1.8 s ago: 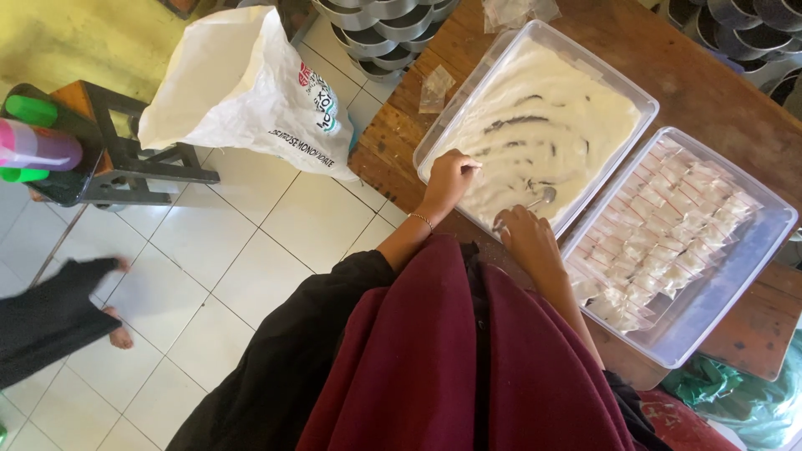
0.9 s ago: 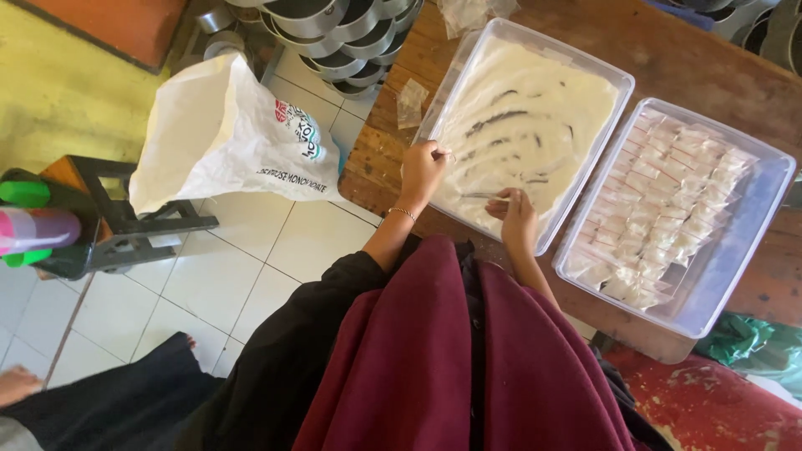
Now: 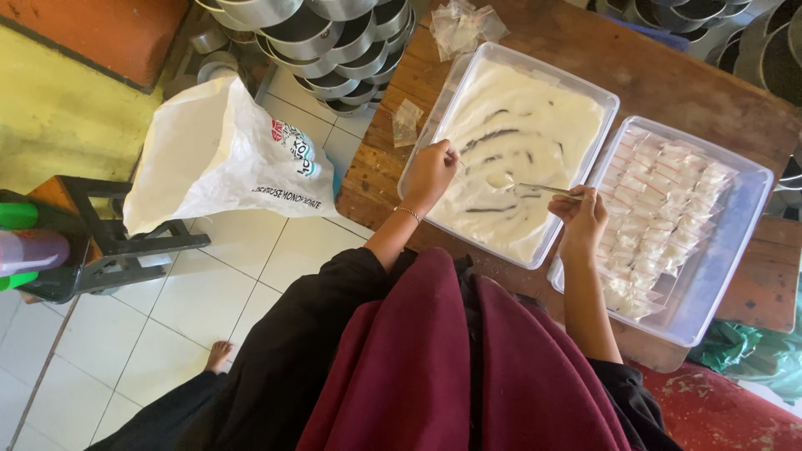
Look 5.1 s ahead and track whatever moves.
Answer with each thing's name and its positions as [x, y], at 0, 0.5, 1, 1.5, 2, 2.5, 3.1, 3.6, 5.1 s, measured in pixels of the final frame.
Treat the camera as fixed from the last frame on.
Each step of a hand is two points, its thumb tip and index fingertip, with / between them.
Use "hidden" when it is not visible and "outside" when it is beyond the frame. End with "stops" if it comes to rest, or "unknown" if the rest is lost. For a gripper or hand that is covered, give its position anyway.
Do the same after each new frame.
metal spoon: [534, 188] [528, 161] [514, 154] [507, 153] [495, 196] [508, 190] [535, 173] [519, 168] [527, 180]
small clear zip bag: [455, 160] [477, 165] [485, 168] [484, 171] [454, 148] [455, 152] [468, 172] [474, 185] [473, 186]
left hand: [454, 158]/[454, 157] [474, 162]/[474, 158] [479, 160]/[479, 156] [479, 156]/[479, 153] [455, 140]/[453, 139] [455, 144]/[454, 141] [466, 161]/[463, 157] [472, 171]/[473, 165] [469, 181]/[467, 176]
right hand: [595, 189]/[574, 192] [586, 148]/[567, 156] [537, 132]/[530, 143] [520, 151]/[511, 149] [524, 185]/[509, 191] [556, 183]/[537, 187] [597, 162]/[574, 170] [561, 146]/[546, 159] [580, 153]/[559, 164]

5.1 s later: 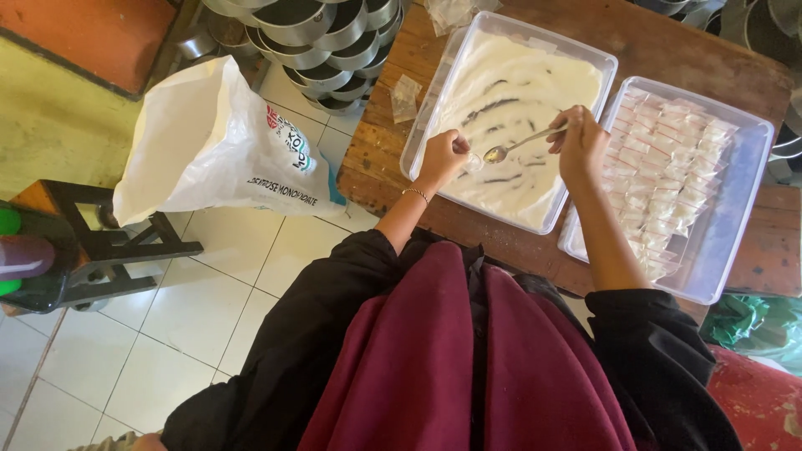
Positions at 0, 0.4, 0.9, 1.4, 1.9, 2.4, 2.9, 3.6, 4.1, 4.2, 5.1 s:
metal spoon: [526, 140] [538, 142] [515, 154] [502, 164] [495, 174] [500, 192] [504, 213] stops
small clear zip bag: [471, 159] [467, 158] [462, 160] [458, 159] [457, 156] [455, 153] [460, 155] [469, 158] [474, 154] [475, 153] [496, 157]
left hand: [468, 154]/[466, 149] [461, 150]/[458, 148] [459, 155]/[458, 151] [458, 155]/[455, 150] [458, 150]/[456, 146] [455, 144]/[449, 145] [459, 149]/[457, 146] [464, 150]/[463, 149] [463, 151]/[468, 144] [465, 150]/[470, 144] [488, 148]/[487, 146]
right hand: [577, 110]/[557, 125] [585, 118]/[563, 133] [555, 130]/[537, 143] [545, 143]/[525, 156] [526, 155]/[504, 169] [517, 194]/[511, 189] [511, 237]/[508, 232] [477, 167]/[480, 153] [491, 144]/[488, 144] [490, 146]/[489, 146] [511, 147]/[502, 147]

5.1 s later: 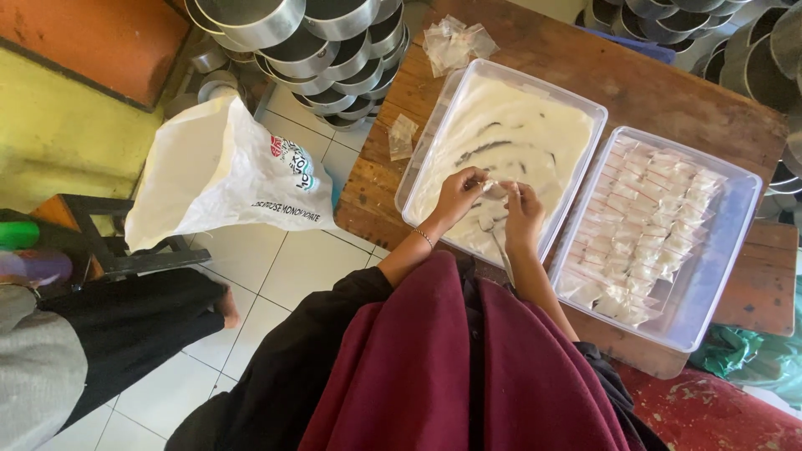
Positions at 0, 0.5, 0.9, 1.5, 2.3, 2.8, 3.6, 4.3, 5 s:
small clear zip bag: [496, 193] [496, 190] [501, 191] [547, 206] [646, 278] [626, 273] hidden hidden hidden
left hand: [489, 182]/[488, 180] [492, 179]/[493, 179] [501, 176]/[501, 179] [538, 192]/[539, 193] [613, 275]/[623, 265] [609, 293]/[620, 279] [534, 186]/[542, 179] [390, 170]/[392, 160] [363, 178]/[364, 171]
right hand: [512, 185]/[503, 184] [507, 183]/[506, 188] [514, 185]/[513, 189] [551, 208]/[551, 207] [653, 282]/[655, 277] [637, 284]/[640, 279] [563, 183]/[572, 164] [410, 156]/[409, 147] [412, 139]/[417, 137]

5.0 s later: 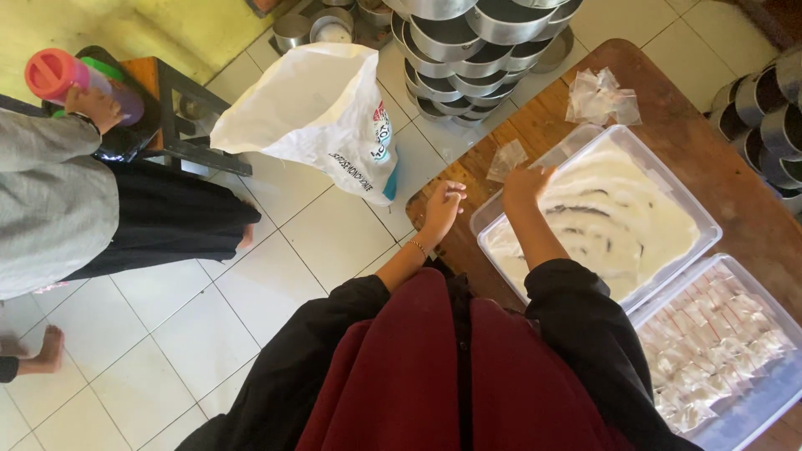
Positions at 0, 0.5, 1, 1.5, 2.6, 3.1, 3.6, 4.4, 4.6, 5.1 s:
metal spoon: [567, 323] [567, 323] [567, 323] [567, 323] [567, 323] [567, 323] [567, 323] [566, 294] [594, 287] [629, 246]
small clear zip bag: hidden hidden [512, 161] [533, 197] [589, 252] [590, 256] [580, 261] [553, 224] [530, 214] [508, 221]
left hand: [458, 194]/[461, 188] [459, 197]/[464, 190] [461, 193]/[467, 187] [513, 214]/[521, 193] [587, 250]/[580, 245] [583, 251]/[586, 248] [577, 253]/[573, 245] [555, 223]/[555, 220] [533, 214]/[537, 208] [510, 214]/[505, 211]
right hand: [519, 177]/[523, 176] [517, 182]/[523, 174] [519, 174]/[519, 173] [548, 190]/[555, 183] [593, 260]/[600, 256] [596, 264]/[597, 261] [593, 260]/[595, 261] [557, 301]/[565, 303] [590, 293]/[591, 286] [640, 241]/[632, 236]

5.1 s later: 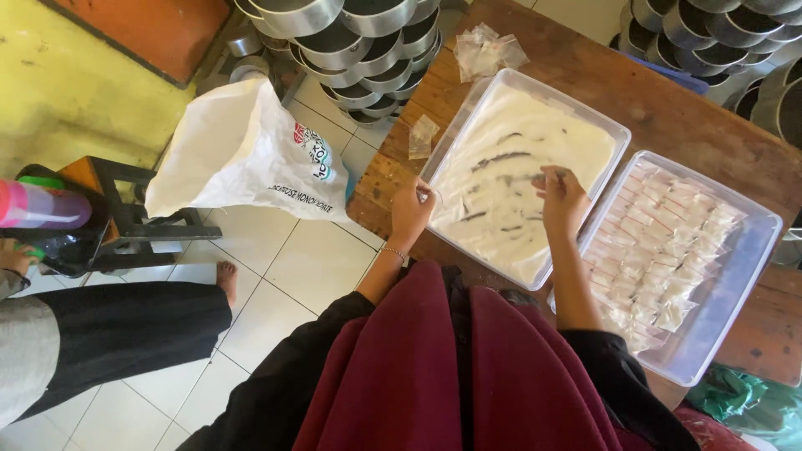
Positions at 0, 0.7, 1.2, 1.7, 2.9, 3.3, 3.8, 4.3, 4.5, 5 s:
metal spoon: [531, 179] [500, 205] [544, 207] [560, 212] [504, 166] [508, 176] [513, 215] [542, 209] [554, 207] [568, 201]
small clear zip bag: [432, 198] [435, 191] [454, 189] [474, 192] [489, 174] [488, 176] [480, 167] [482, 172] [489, 177] [500, 196]
left hand: [432, 191]/[426, 190] [438, 188]/[433, 184] [458, 183]/[454, 179] [474, 188]/[470, 184] [490, 179]/[485, 181] [488, 175]/[482, 175] [478, 160]/[473, 157] [480, 166]/[474, 164] [490, 169]/[483, 166] [500, 183]/[492, 182]
right hand: [549, 172]/[542, 170] [516, 197]/[504, 200] [578, 204]/[564, 202] [592, 210]/[579, 207] [507, 171]/[513, 168] [517, 187]/[518, 186] [534, 211]/[522, 211] [582, 207]/[566, 207] [601, 205]/[583, 205] [624, 201]/[606, 202]

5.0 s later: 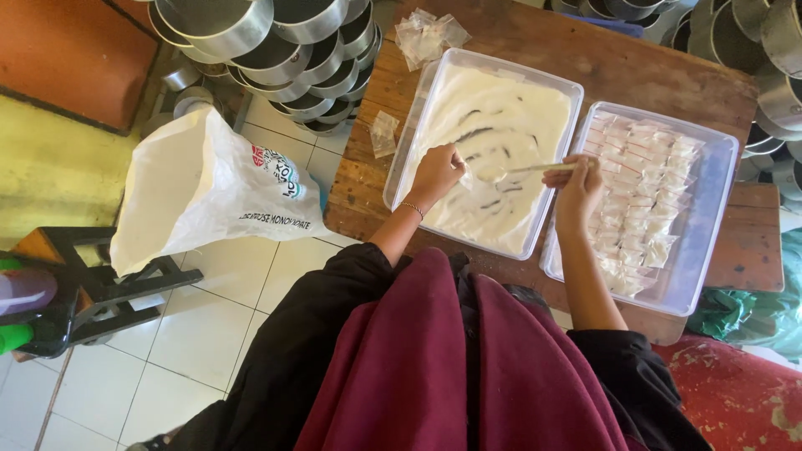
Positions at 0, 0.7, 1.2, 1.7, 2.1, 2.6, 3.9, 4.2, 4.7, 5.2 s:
metal spoon: [531, 169] [502, 150] [491, 161] [496, 221] [482, 220] stops
small clear zip bag: [466, 177] [471, 175] [469, 171] [465, 163] [479, 172] [485, 178] [482, 175] [485, 174] [492, 179] [532, 195]
left hand: [463, 165]/[455, 165] [467, 165]/[463, 165] [462, 163]/[458, 163] [462, 156]/[457, 154] [474, 157]/[475, 164] [479, 169]/[481, 163] [479, 162]/[481, 157] [476, 158]/[480, 158] [488, 168]/[489, 167] [525, 180]/[530, 181]
right hand: [585, 158]/[568, 162] [524, 132]/[519, 136] [493, 160]/[496, 158] [489, 257]/[480, 241] [492, 187]/[506, 168] [498, 168]/[501, 166] [493, 162]/[494, 164] [499, 164]/[493, 163] [504, 169]/[504, 170] [551, 186]/[543, 182]

